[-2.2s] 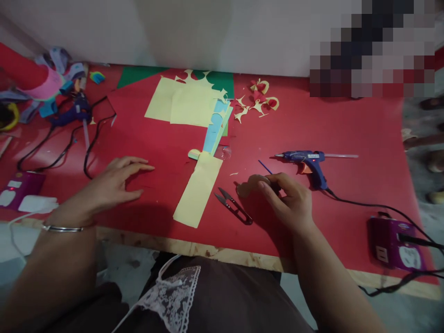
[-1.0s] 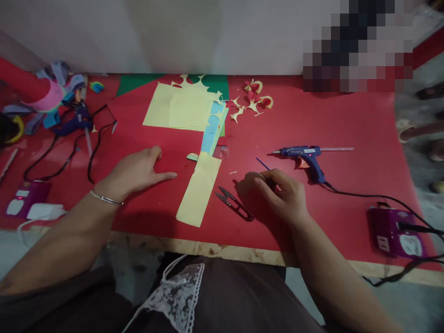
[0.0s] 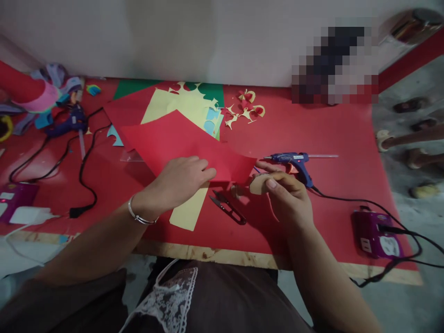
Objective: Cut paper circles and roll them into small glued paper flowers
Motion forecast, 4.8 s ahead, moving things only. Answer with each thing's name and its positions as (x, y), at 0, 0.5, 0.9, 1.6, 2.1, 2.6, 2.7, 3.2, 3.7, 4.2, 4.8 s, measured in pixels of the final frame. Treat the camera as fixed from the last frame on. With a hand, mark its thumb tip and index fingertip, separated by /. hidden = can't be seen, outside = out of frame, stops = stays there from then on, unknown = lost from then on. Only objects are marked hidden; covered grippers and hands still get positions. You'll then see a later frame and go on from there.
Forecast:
red paper sheet: (184, 146) (212, 129) (224, 148) (206, 139) (216, 105) (216, 135) (209, 140) (208, 149) (206, 153) (185, 154) (187, 155)
large brown cardboard disc: (260, 184) (255, 178) (256, 178) (258, 179) (282, 164) (233, 176) (232, 177) (227, 180) (224, 182) (212, 167) (210, 166)
left hand: (201, 177)/(200, 183) (211, 181)/(196, 194) (197, 159)/(196, 157) (190, 154)/(193, 147) (211, 167)/(210, 176) (222, 167)/(233, 174) (221, 169)/(229, 173) (226, 177)/(230, 175) (226, 179)/(226, 179) (213, 166)/(216, 165) (210, 164)/(212, 164)
right hand: (265, 181)/(262, 185) (259, 176)/(260, 185) (261, 177)/(262, 183) (261, 178)/(262, 184) (286, 167)/(284, 170) (237, 178)/(240, 176) (236, 180)/(238, 176) (233, 183)/(235, 175) (232, 185)/(231, 176) (233, 196)/(233, 192) (232, 205)/(230, 207)

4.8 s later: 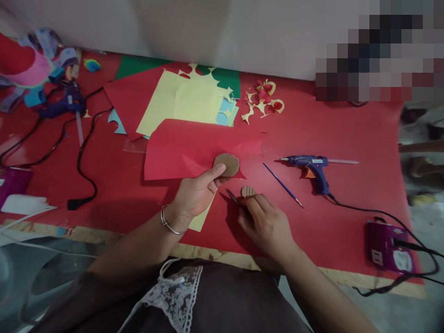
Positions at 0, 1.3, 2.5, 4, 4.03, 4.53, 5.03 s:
red paper sheet: (201, 151) (212, 155) (211, 158) (213, 157) (213, 157) (212, 154) (214, 152)
large brown cardboard disc: (227, 166) (238, 179) stops
black thread snips: (239, 205) (258, 188) (257, 189) (256, 185) (256, 185) (254, 184) (253, 184)
left hand: (227, 164)/(228, 163) (238, 180)/(236, 173) (237, 174)/(238, 176) (239, 180)/(234, 185) (239, 180)/(235, 183) (242, 178)/(241, 174) (242, 178)/(239, 179)
right hand: (244, 208)/(241, 209) (242, 191)/(247, 173) (261, 187)/(260, 207) (258, 184)/(256, 205) stops

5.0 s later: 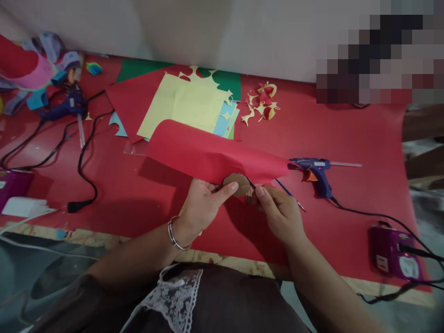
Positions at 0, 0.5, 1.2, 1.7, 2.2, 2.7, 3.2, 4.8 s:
red paper sheet: (215, 155) (211, 145) (213, 141) (216, 146) (213, 137) (209, 143) (208, 123) (273, 103)
large brown cardboard disc: (237, 184) (229, 180) (231, 182) (235, 187) (235, 186) (232, 186) (229, 183) (225, 180)
black thread snips: (254, 188) (253, 187) (251, 189) (252, 189) (251, 187) (251, 186) (250, 183) (247, 177)
left hand: (243, 182)/(240, 183) (238, 179)/(219, 161) (242, 180)/(226, 169) (250, 186)/(244, 177) (248, 183)/(234, 176) (248, 186)/(238, 185) (242, 182)/(222, 158) (230, 181)/(213, 154)
right hand: (256, 188)/(255, 209) (257, 189)/(256, 211) (253, 188)/(253, 209) (253, 187)/(253, 208) (253, 186)/(254, 209) (252, 186)/(256, 209) (251, 182)/(254, 205) (245, 177)/(250, 198)

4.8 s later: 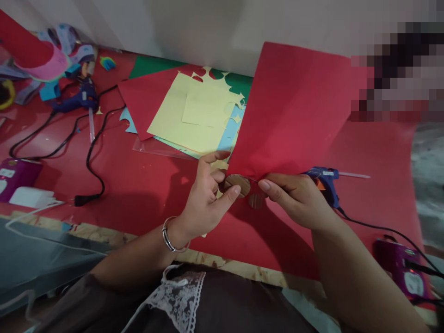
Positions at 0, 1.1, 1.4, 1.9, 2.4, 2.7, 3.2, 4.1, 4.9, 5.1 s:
red paper sheet: (295, 111) (275, 138) (273, 144) (286, 138) (270, 143) (266, 148) (264, 151) (258, 155) (262, 153) (263, 153)
large brown cardboard disc: (238, 185) (241, 185) (241, 186) (240, 186) (237, 184) (236, 183) (237, 187) (236, 195) (243, 197) (249, 194)
black thread snips: (259, 183) (258, 182) (258, 182) (257, 182) (256, 181) (254, 180) (254, 183) (253, 189) (268, 188) (278, 190)
left hand: (244, 186)/(226, 157) (247, 187)/(235, 181) (247, 188)/(236, 185) (248, 187)/(241, 186) (245, 186)/(238, 186) (245, 186)/(238, 185) (246, 190)/(237, 192) (245, 200)/(240, 199) (254, 202)/(245, 177) (258, 197)/(253, 189)
right hand: (259, 183)/(260, 204) (258, 181)/(269, 200) (258, 181)/(268, 200) (257, 181)/(265, 201) (256, 180)/(265, 198) (255, 180)/(260, 199) (255, 182)/(262, 199) (254, 192)/(261, 203) (251, 193)/(259, 203) (257, 192)/(260, 200)

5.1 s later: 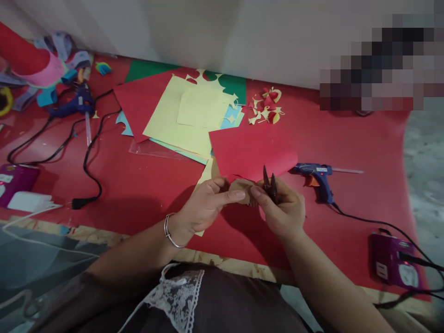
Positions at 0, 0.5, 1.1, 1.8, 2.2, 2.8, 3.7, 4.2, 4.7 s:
red paper sheet: (254, 151) (253, 151) (255, 151) (254, 152) (255, 151) (255, 153) (256, 155) (255, 160) (258, 160)
large brown cardboard disc: (242, 191) (237, 188) (236, 183) (239, 191) (237, 191) (237, 193) (232, 196) (233, 196) (234, 201)
black thread snips: (271, 187) (264, 186) (257, 186) (254, 190) (254, 191) (253, 194) (248, 197) (248, 195) (256, 187)
left hand: (249, 193)/(245, 186) (244, 191)/(238, 198) (246, 190)/(244, 186) (250, 196)/(251, 193) (247, 197)/(250, 193) (243, 200)/(247, 200) (236, 204)/(236, 206) (236, 203)/(237, 206) (238, 211)/(241, 209)
right hand: (250, 189)/(254, 197) (245, 191)/(250, 196) (260, 190)/(252, 201) (254, 191)/(255, 208) (255, 192)/(256, 208) (254, 195)/(261, 211) (249, 198)/(255, 212) (247, 196)/(252, 209) (258, 189)/(264, 206)

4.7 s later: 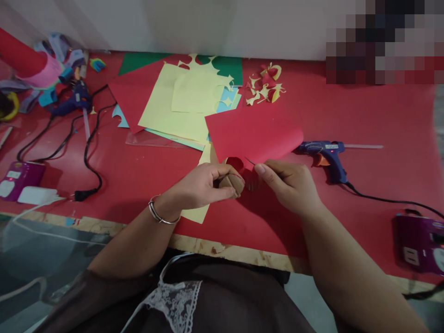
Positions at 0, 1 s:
black thread snips: (255, 166) (276, 155)
left hand: (237, 194)/(240, 191) (236, 152)/(227, 141)
right hand: (255, 166)/(265, 188) (266, 156)/(278, 171)

